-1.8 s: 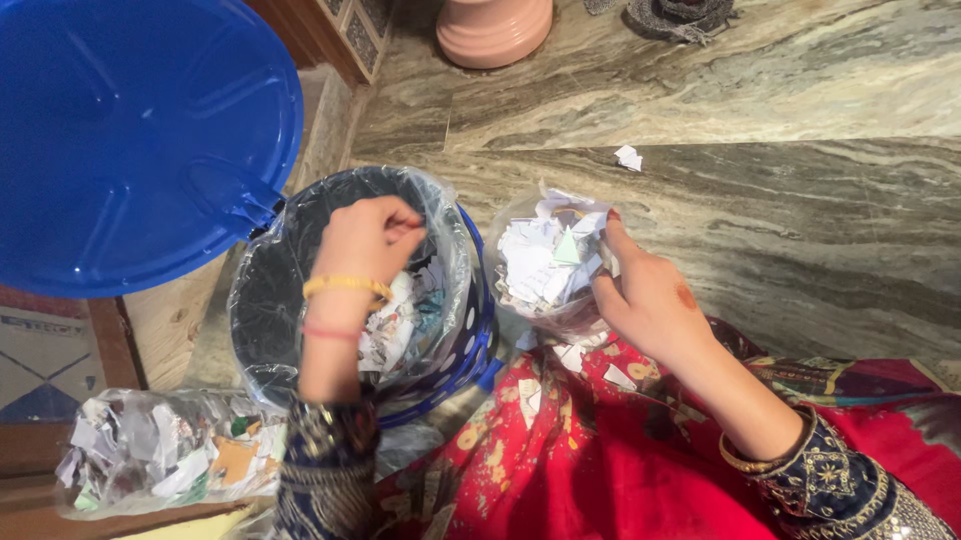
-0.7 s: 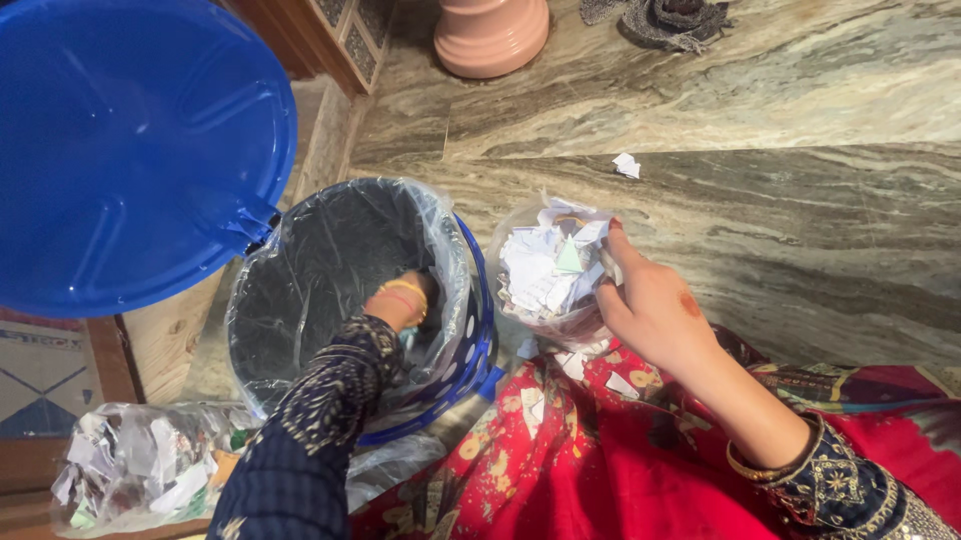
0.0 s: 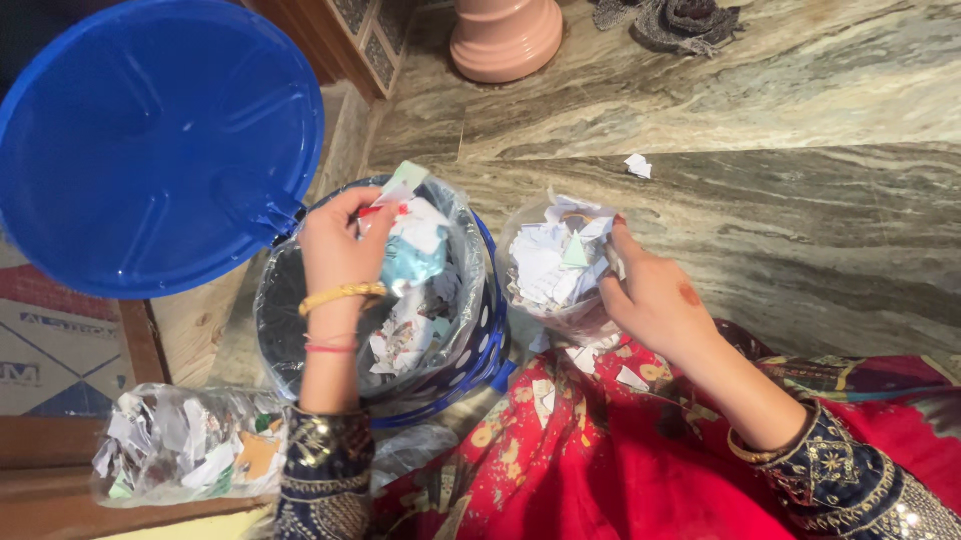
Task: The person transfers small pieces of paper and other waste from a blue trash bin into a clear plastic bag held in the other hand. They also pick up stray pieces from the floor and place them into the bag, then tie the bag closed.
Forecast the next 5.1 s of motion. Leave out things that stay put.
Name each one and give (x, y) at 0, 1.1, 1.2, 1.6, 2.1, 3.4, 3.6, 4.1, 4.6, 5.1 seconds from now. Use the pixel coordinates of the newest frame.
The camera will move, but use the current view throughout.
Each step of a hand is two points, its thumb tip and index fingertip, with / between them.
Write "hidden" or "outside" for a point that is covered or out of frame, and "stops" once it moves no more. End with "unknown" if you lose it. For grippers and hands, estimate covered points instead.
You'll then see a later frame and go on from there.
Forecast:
clear plastic bag of paper scraps: (563, 270) (577, 271) (576, 271) (583, 271) (569, 258) (564, 271) (564, 265) (562, 264) (563, 266) (571, 274)
light blue and white wrapper: (408, 233) (535, 230) (533, 233) (567, 225) (580, 236) (579, 257) (579, 254) (577, 255) (576, 257) (576, 248)
bunch of white paper scraps: hidden hidden hidden hidden hidden hidden hidden hidden (405, 262) (542, 231)
left hand: (395, 208)/(388, 198) (545, 242)/(520, 180) (535, 241)/(513, 180) (563, 267)/(576, 245) (587, 288)/(592, 276) (430, 338)/(431, 294) (436, 350)/(463, 297) (461, 316)/(465, 308) (409, 256)/(418, 243) (547, 229)/(557, 199)

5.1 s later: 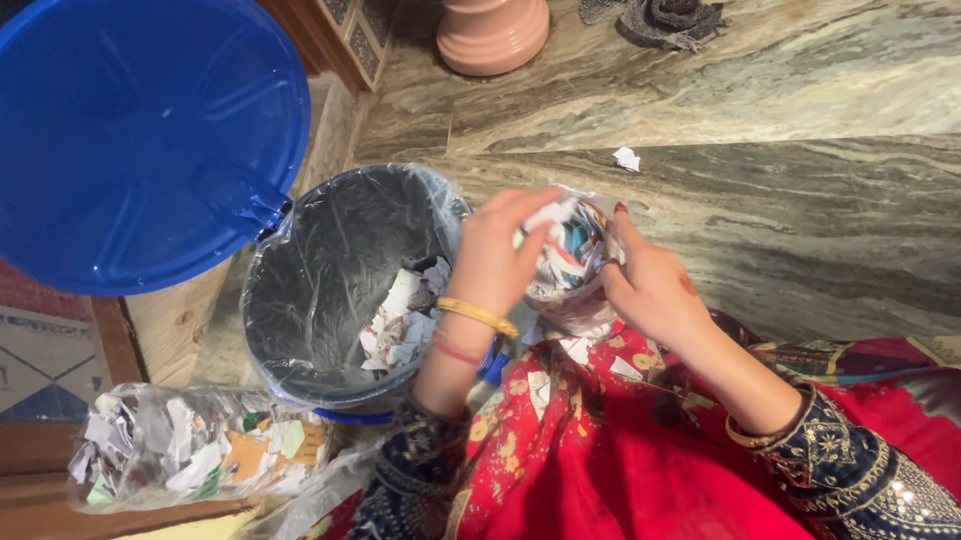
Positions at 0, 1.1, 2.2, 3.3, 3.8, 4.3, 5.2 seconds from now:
bunch of white paper scraps: hidden hidden (517, 217) (564, 234) (564, 238) hidden hidden
left hand: (549, 221)/(559, 189) (448, 310)/(448, 281) (532, 216)/(533, 194) (565, 268)/(556, 199) (551, 265)/(555, 254) (405, 279)/(405, 275) (421, 319)/(427, 312)

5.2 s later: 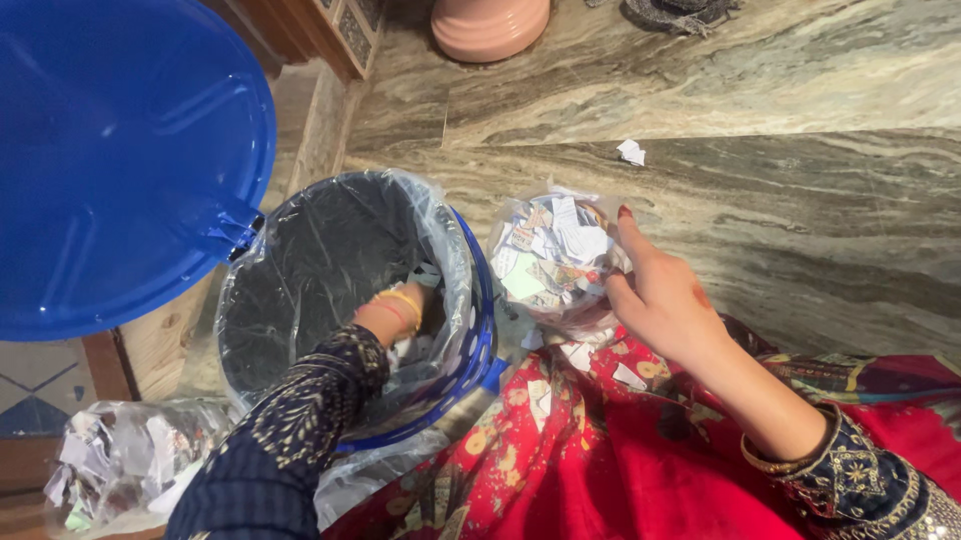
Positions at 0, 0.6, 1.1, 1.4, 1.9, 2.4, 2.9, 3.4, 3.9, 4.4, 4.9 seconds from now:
brown cardboard scrap: hidden (385, 213) (523, 267) (511, 264) (536, 255) (539, 256) (539, 280) (543, 282) (547, 278) (544, 282) (545, 287)
bunch of white paper scraps: hidden hidden hidden hidden hidden hidden hidden hidden hidden (368, 247) (544, 233)
left hand: (415, 324)/(421, 315) (403, 224)/(399, 203) (550, 272)/(519, 206) (524, 274)/(511, 240) (555, 255)/(542, 228) (547, 266)/(538, 245) (510, 242)/(488, 221) (425, 366)/(423, 324) (437, 316)/(440, 302) (362, 242)/(375, 230) (549, 241)/(563, 201)
right hand: (615, 275)/(615, 226) (611, 281)/(612, 235) (611, 282)/(617, 211) (609, 282)/(615, 213) (608, 284)/(619, 210) (608, 285)/(616, 212) (607, 282)/(613, 217) (613, 283)/(619, 215) (618, 279)/(623, 210) (614, 282)/(620, 214) (619, 281)/(629, 211)

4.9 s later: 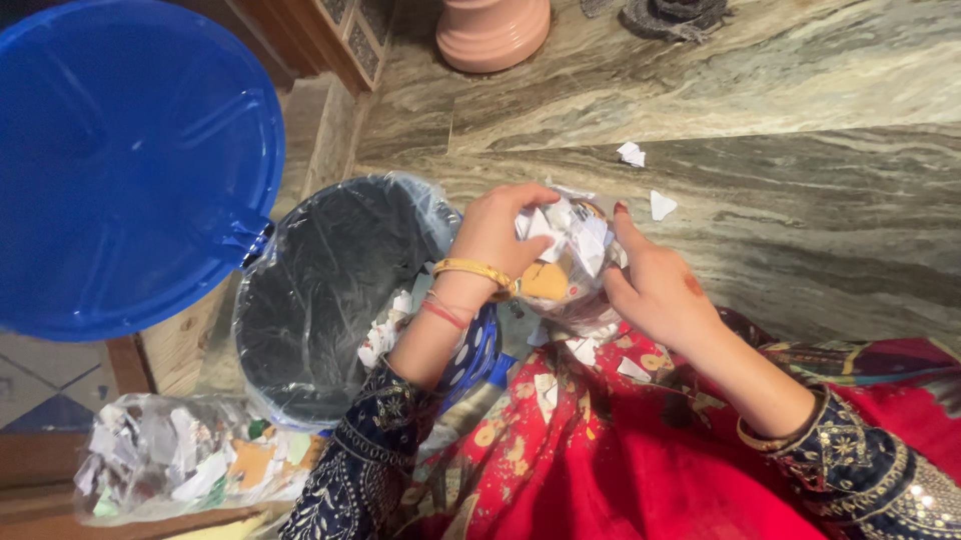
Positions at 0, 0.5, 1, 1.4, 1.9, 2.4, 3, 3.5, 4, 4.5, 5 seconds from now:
clear plastic bag of paper scraps: (571, 264) (554, 259) (559, 256) (564, 263) (573, 268) (564, 265) (565, 268) (572, 266) (568, 266) (555, 271) (550, 265)
blue lidded trash bin with liner: (357, 303) (357, 303) (357, 303) (357, 303) (357, 303) (357, 303) (380, 317) (369, 311) stops
brown cardboard scrap: (544, 280) (534, 282) (540, 281) (542, 284) (541, 285) (533, 284) (532, 282) (529, 283) (527, 284) (524, 285) (519, 288)
pale green paper piece: hidden hidden hidden (402, 288) (543, 220) (569, 259) (565, 253) (566, 252) (550, 265) stops
left hand: (545, 235)/(557, 197) (401, 264)/(389, 242) (438, 285)/(429, 291) (401, 296)/(403, 290) (555, 233)/(553, 212) (481, 328)/(435, 269) (494, 344)/(472, 333) (574, 334)/(571, 268) (577, 312)/(552, 290) (442, 346)/(418, 325) (424, 304)/(415, 305)

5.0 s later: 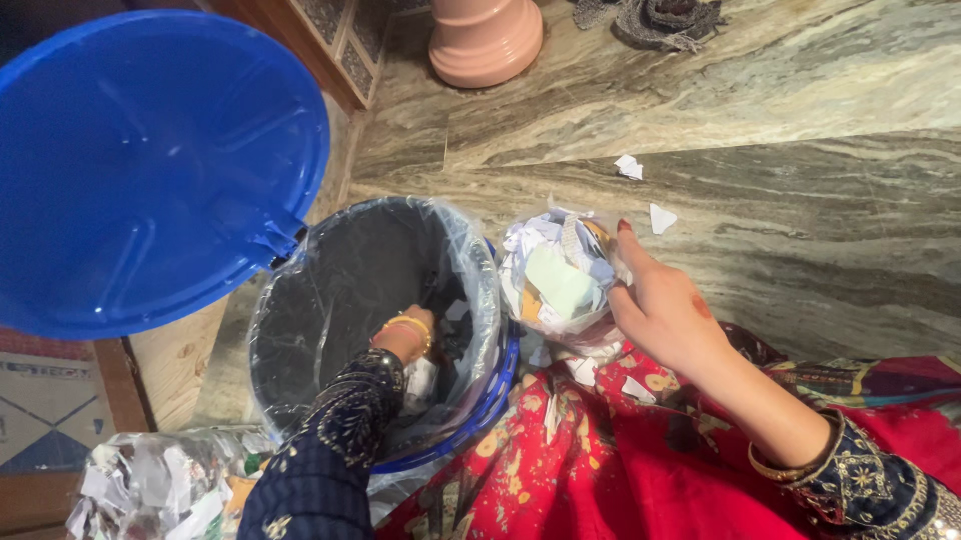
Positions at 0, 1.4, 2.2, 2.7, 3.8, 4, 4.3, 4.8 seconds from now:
left hand: (427, 317)/(418, 318) (444, 276)/(433, 235) (434, 334)/(417, 330) (408, 274)/(412, 270) (428, 277)/(418, 264) (427, 345)/(418, 314) (454, 325)/(435, 298) (424, 303)/(425, 292)

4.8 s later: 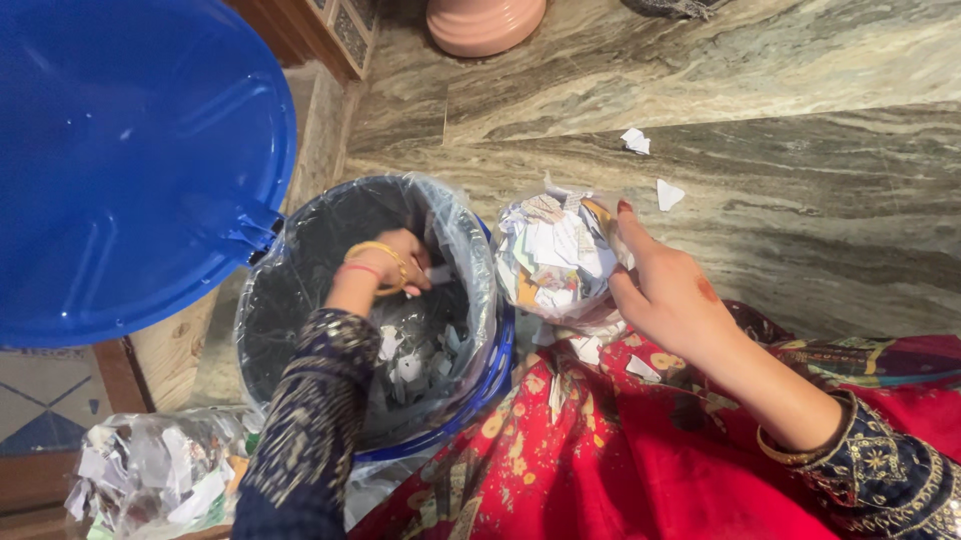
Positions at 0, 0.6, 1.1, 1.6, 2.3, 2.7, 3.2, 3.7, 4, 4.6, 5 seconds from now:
clear plastic bag of paper scraps: (559, 260) (579, 266) (563, 265) (556, 262) (556, 259) (556, 260) (572, 263) (561, 250) (556, 248) stops
bunch of small paper scraps: (432, 276) (548, 226) hidden hidden hidden hidden hidden hidden hidden hidden hidden
bunch of white paper scraps: hidden hidden hidden hidden hidden (390, 275) (558, 234) (580, 252) (587, 245) hidden hidden
left hand: (423, 285)/(424, 275) (564, 228)/(560, 198) (413, 373)/(402, 327) (425, 390)/(444, 340) (427, 365)/(433, 356) (389, 275)/(386, 258) (572, 248)/(557, 212) (576, 280)/(583, 249) (581, 282)/(593, 255) (597, 252)/(605, 239) (603, 257)/(605, 250)
right hand: (619, 273)/(621, 206) (619, 267)/(623, 205) (611, 271)/(624, 203) (605, 271)/(615, 209) (608, 273)/(621, 203) (609, 273)/(619, 205) (609, 271)/(616, 204) (612, 276)/(616, 207) (616, 280)/(621, 208) (620, 271)/(625, 206) (618, 274)/(635, 192)

